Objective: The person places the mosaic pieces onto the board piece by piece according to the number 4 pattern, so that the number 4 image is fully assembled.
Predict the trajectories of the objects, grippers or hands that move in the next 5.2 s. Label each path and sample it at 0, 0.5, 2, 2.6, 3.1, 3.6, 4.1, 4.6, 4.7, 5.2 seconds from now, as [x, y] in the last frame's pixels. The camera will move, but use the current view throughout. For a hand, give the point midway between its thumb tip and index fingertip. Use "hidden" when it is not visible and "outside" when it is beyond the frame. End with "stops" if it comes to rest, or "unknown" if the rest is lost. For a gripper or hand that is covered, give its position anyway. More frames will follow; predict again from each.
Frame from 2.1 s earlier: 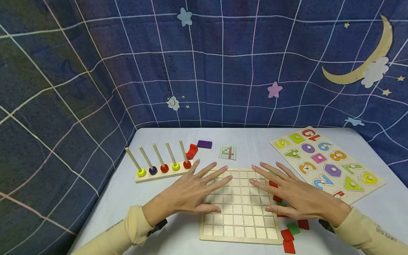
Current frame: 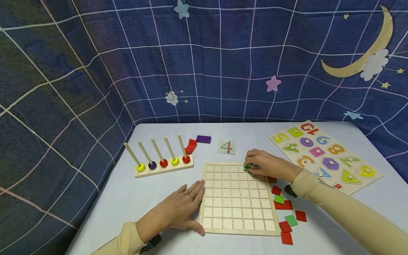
green square tile: hidden hidden [273, 177] [259, 171] [236, 172] stops
right hand: [242, 170] [237, 171] [266, 179] [251, 174] [228, 176] [229, 177] [231, 177] [249, 175] [254, 178] [279, 187]

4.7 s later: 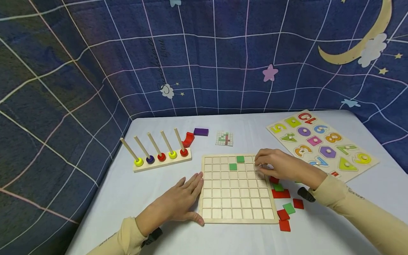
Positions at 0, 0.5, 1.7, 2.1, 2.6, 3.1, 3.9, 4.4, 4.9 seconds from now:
lime green square tile: [297, 178] [297, 178] [287, 176] [260, 172] [237, 171] [227, 174] stops
right hand: [252, 170] [276, 178] [279, 179] [254, 176] [230, 175] [220, 178] [222, 177] [242, 171] [275, 170]

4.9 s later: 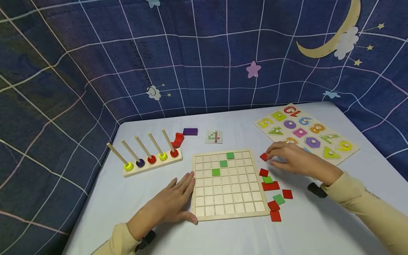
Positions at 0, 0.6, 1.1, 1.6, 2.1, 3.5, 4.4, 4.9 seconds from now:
lime green square tile: hidden [296, 168] [296, 168] [277, 166] [244, 167] [208, 181] stops
right hand: [263, 163] [288, 173] [289, 174] [270, 170] [239, 169] [207, 184] [234, 178] [264, 183]

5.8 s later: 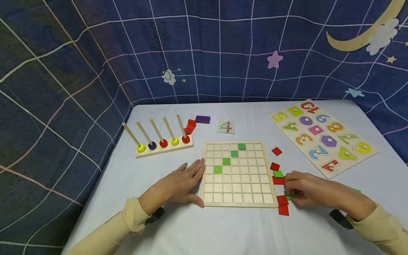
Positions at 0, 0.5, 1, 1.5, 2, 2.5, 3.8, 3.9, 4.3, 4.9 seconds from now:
green square tile: [289, 196] [268, 185] [228, 182] [219, 178] stops
lime green square tile: [278, 174] [278, 174] [278, 174] [278, 174] [278, 174] hidden [278, 173] [274, 171] [257, 173] [229, 178]
right hand: [285, 199] [264, 187] [225, 183] [214, 181] [214, 182] [225, 180] [271, 176] [268, 174] [252, 175] [223, 182]

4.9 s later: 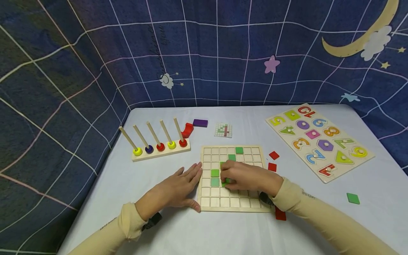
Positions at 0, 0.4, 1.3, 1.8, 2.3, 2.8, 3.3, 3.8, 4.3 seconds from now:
green square tile: [353, 198] [353, 198] [353, 198] [353, 198] [354, 196] [354, 194] [348, 191] [315, 187] [275, 183]
right hand: [221, 185] [219, 185] [237, 177] [266, 181] [314, 186] [344, 198] [340, 194] [307, 191] [271, 186]

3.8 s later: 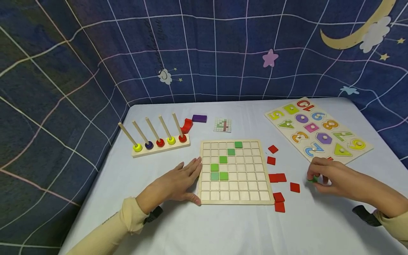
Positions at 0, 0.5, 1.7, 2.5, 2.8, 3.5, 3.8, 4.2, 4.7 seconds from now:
green square tile: [314, 180] [274, 177] [234, 176] stops
red square tile: [273, 149] [273, 149] [273, 149] [273, 149] [273, 150] [274, 148] [266, 148] [246, 151] [239, 152]
right hand: [305, 184] [270, 180] [230, 180] [260, 159] [267, 155] [266, 152] [259, 150] [239, 154] [234, 154]

